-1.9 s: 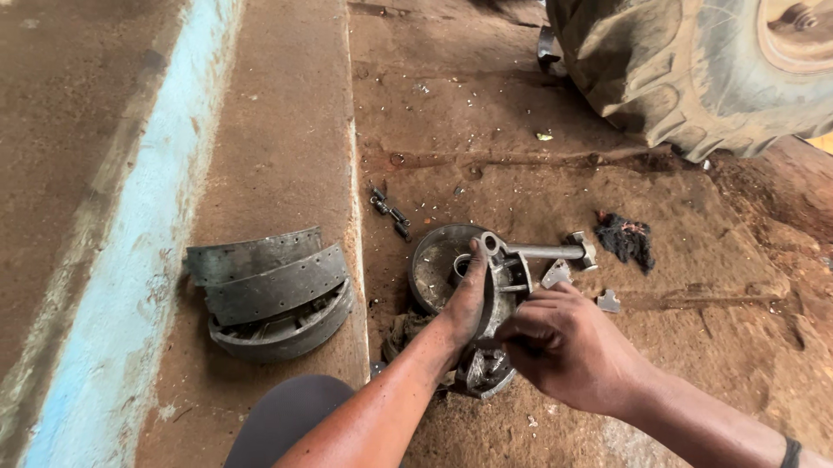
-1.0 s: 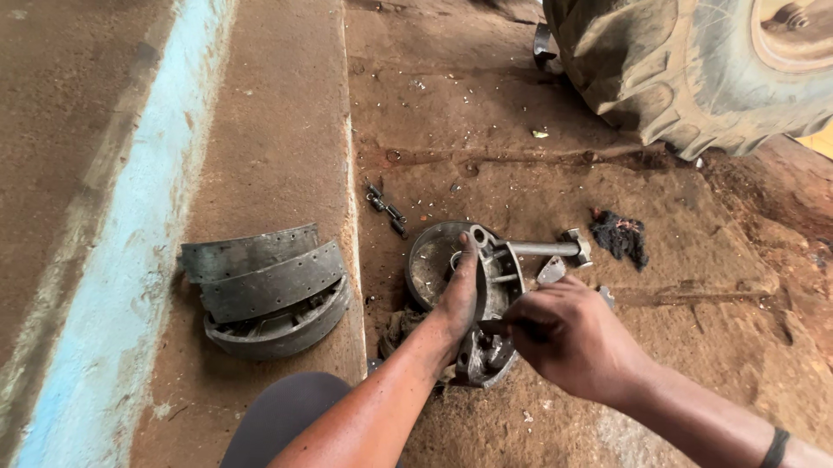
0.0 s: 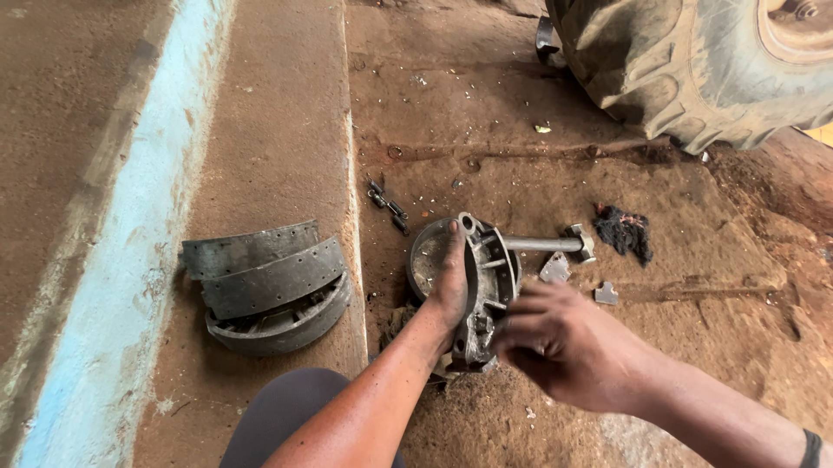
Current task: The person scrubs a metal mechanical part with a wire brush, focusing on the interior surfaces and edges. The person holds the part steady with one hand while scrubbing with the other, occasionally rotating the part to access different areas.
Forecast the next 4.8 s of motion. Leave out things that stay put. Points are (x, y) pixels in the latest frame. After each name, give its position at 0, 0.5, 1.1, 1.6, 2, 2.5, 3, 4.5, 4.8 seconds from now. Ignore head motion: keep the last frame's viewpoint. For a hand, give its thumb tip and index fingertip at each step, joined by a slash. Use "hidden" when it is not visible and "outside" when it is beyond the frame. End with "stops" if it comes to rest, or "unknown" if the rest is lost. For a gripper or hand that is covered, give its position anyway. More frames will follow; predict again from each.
curved ribbed metal brake shoe: (485, 287) (491, 292) (480, 283) (482, 284) (488, 282) (484, 284) (474, 277) (479, 280) (471, 275)
left hand: (450, 226)/(499, 239) (464, 226)/(510, 249) (432, 223)/(472, 219) (433, 223)/(461, 220) (446, 225)/(481, 226) (445, 229)/(471, 221) (426, 223)/(473, 220) (449, 233)/(475, 240) (441, 225)/(468, 247)
right hand: (501, 355)/(496, 359) (505, 340)/(501, 335) (512, 335)/(510, 333) (509, 344)/(504, 345) (509, 336)/(508, 336) (522, 352)/(504, 345) (529, 345)/(525, 336) (523, 345)/(507, 339) (523, 342)/(514, 334)

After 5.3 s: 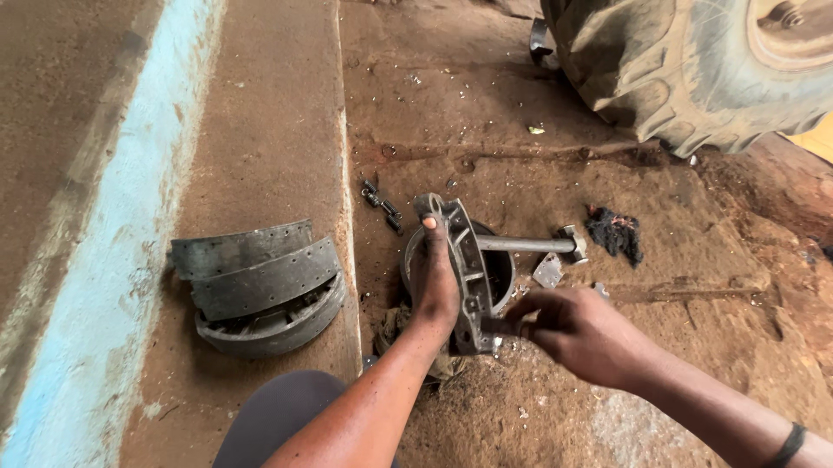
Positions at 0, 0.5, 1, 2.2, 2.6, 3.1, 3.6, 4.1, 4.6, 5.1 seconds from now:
curved ribbed metal brake shoe: (466, 273) (470, 275) (480, 279) (493, 285) (479, 280) (502, 282) (496, 280) (498, 279) (492, 282) (496, 293)
small flat dark metal scraping tool: (501, 326) (504, 318) (514, 319) (519, 313) (530, 339) (524, 327) (514, 322) (521, 307) (508, 318) (507, 322)
left hand: (429, 225)/(460, 235) (433, 226)/(459, 225) (471, 228)/(467, 246) (489, 262)/(494, 272) (478, 252)/(444, 248) (517, 268)/(500, 265) (508, 260)/(494, 256) (505, 258)/(495, 258) (497, 256)/(493, 249) (498, 266)/(503, 270)
right hand: (523, 332)/(505, 324) (522, 326)/(510, 315) (526, 328)/(512, 321) (548, 318)/(541, 305) (546, 336)/(558, 341) (526, 323)/(541, 340) (523, 326)/(522, 328) (537, 302)/(545, 315) (514, 328)/(518, 329) (522, 312)/(520, 308)

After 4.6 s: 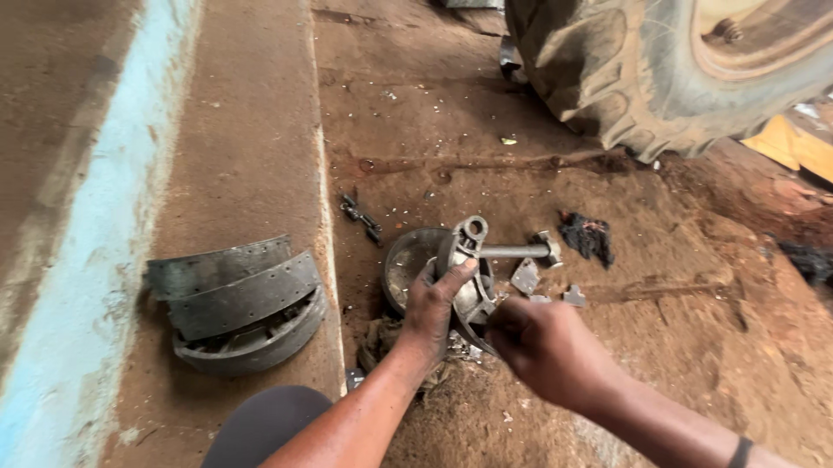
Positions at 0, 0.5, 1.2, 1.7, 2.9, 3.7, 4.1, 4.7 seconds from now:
left hand: (472, 266)/(468, 259) (473, 276)/(479, 279) (466, 270)/(465, 272) (468, 267)/(469, 270) (461, 260)/(458, 269) (457, 257)/(444, 251) (450, 259)/(441, 251) (456, 255)/(422, 252)
right hand: (490, 335)/(494, 336) (497, 320)/(495, 316) (494, 345)/(501, 349) (489, 323)/(494, 324) (490, 343)/(500, 345) (493, 341)/(483, 344) (505, 335)/(499, 327) (514, 324)/(511, 320)

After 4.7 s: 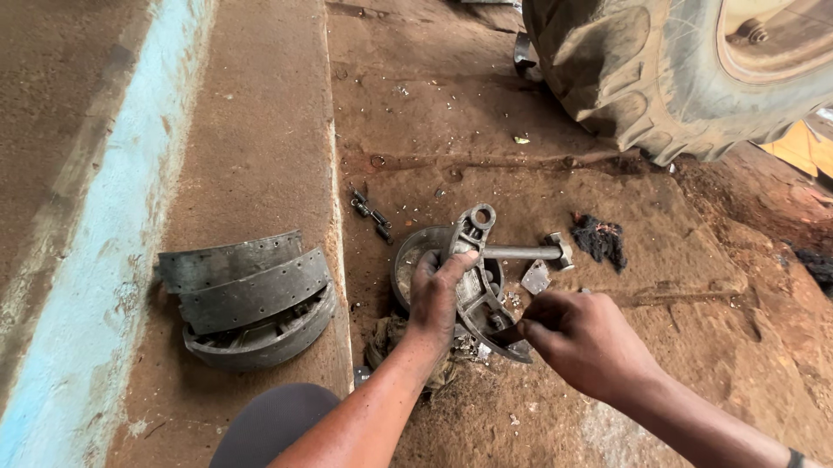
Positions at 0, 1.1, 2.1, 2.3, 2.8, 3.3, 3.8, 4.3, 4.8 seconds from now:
curved ribbed metal brake shoe: (475, 286) (485, 304) (484, 304) (486, 310) (481, 313) (480, 316) (481, 317) (482, 311) (487, 312)
small flat dark metal scraping tool: (509, 335) (514, 330) (498, 322) (509, 332) (506, 327) (505, 323) (505, 333) (497, 341) (495, 336)
left hand: (469, 254)/(434, 250) (491, 266)/(475, 266) (481, 261)/(475, 272) (480, 270)/(489, 280) (485, 262)/(493, 284) (487, 259)/(496, 284) (490, 264)/(500, 282) (487, 260)/(504, 270) (484, 258)/(509, 282)
right hand: (527, 325)/(524, 321) (528, 329)/(529, 334) (521, 332)/(513, 330) (522, 338)/(517, 334) (520, 327)/(502, 320) (525, 332)/(511, 320) (527, 333)/(516, 333) (514, 346)/(501, 348) (515, 336)/(506, 333)

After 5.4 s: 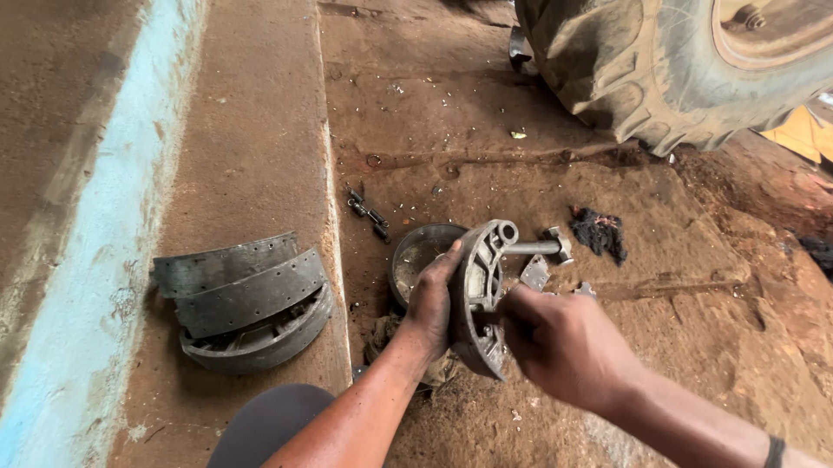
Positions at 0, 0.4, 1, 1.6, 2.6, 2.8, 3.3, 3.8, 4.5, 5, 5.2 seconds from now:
curved ribbed metal brake shoe: (478, 294) (481, 296) (483, 304) (481, 298) (465, 277) (464, 274) (463, 275) (465, 285) (481, 295) (491, 284) (492, 280)
small flat dark metal scraping tool: (487, 317) (492, 318) (487, 325) (490, 316) (480, 316) (473, 326) (480, 311) (477, 322) (482, 329) (506, 313) (497, 313)
left hand: (452, 245)/(484, 249) (456, 245)/(492, 257) (470, 248)/(508, 261) (459, 251)/(495, 260) (428, 245)/(461, 241) (429, 247)/(463, 244) (429, 242)/(461, 240) (435, 240)/(472, 244) (460, 252)/(496, 270) (471, 257)/(508, 273) (474, 253)/(516, 275)
right hand: (508, 320)/(508, 324) (510, 323)/(504, 327) (503, 327)/(499, 331) (513, 311)/(512, 315) (504, 324)/(494, 316) (487, 337)/(471, 328) (498, 326)/(492, 316) (498, 336)/(493, 327) (498, 331)/(491, 328) (519, 293)/(515, 308) (511, 308)/(505, 300)

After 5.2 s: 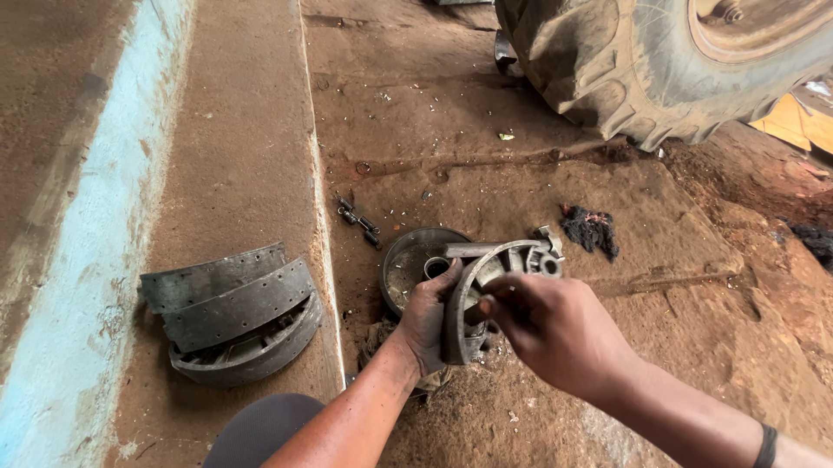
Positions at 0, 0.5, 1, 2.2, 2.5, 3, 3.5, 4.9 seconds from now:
curved ribbed metal brake shoe: (474, 282) (468, 270) (445, 266) (434, 264) (435, 265) (455, 275) (463, 276) (469, 274)
small flat dark metal scraping tool: (476, 313) (474, 310) (470, 317) (468, 309) (462, 317) (455, 319) (467, 307) (490, 321)
left hand: (455, 256)/(497, 275) (433, 245)/(487, 275) (412, 246)/(461, 260) (401, 243)/(449, 256) (401, 240)/(451, 251) (428, 244)/(469, 260) (433, 252)/(475, 264) (440, 252)/(473, 275)
right hand: (489, 308)/(484, 300) (497, 312)/(488, 297) (492, 322)/(486, 309) (485, 315)/(481, 304) (479, 326)/(475, 313) (462, 327)/(461, 313) (492, 299)/(484, 281) (504, 300)/(508, 313)

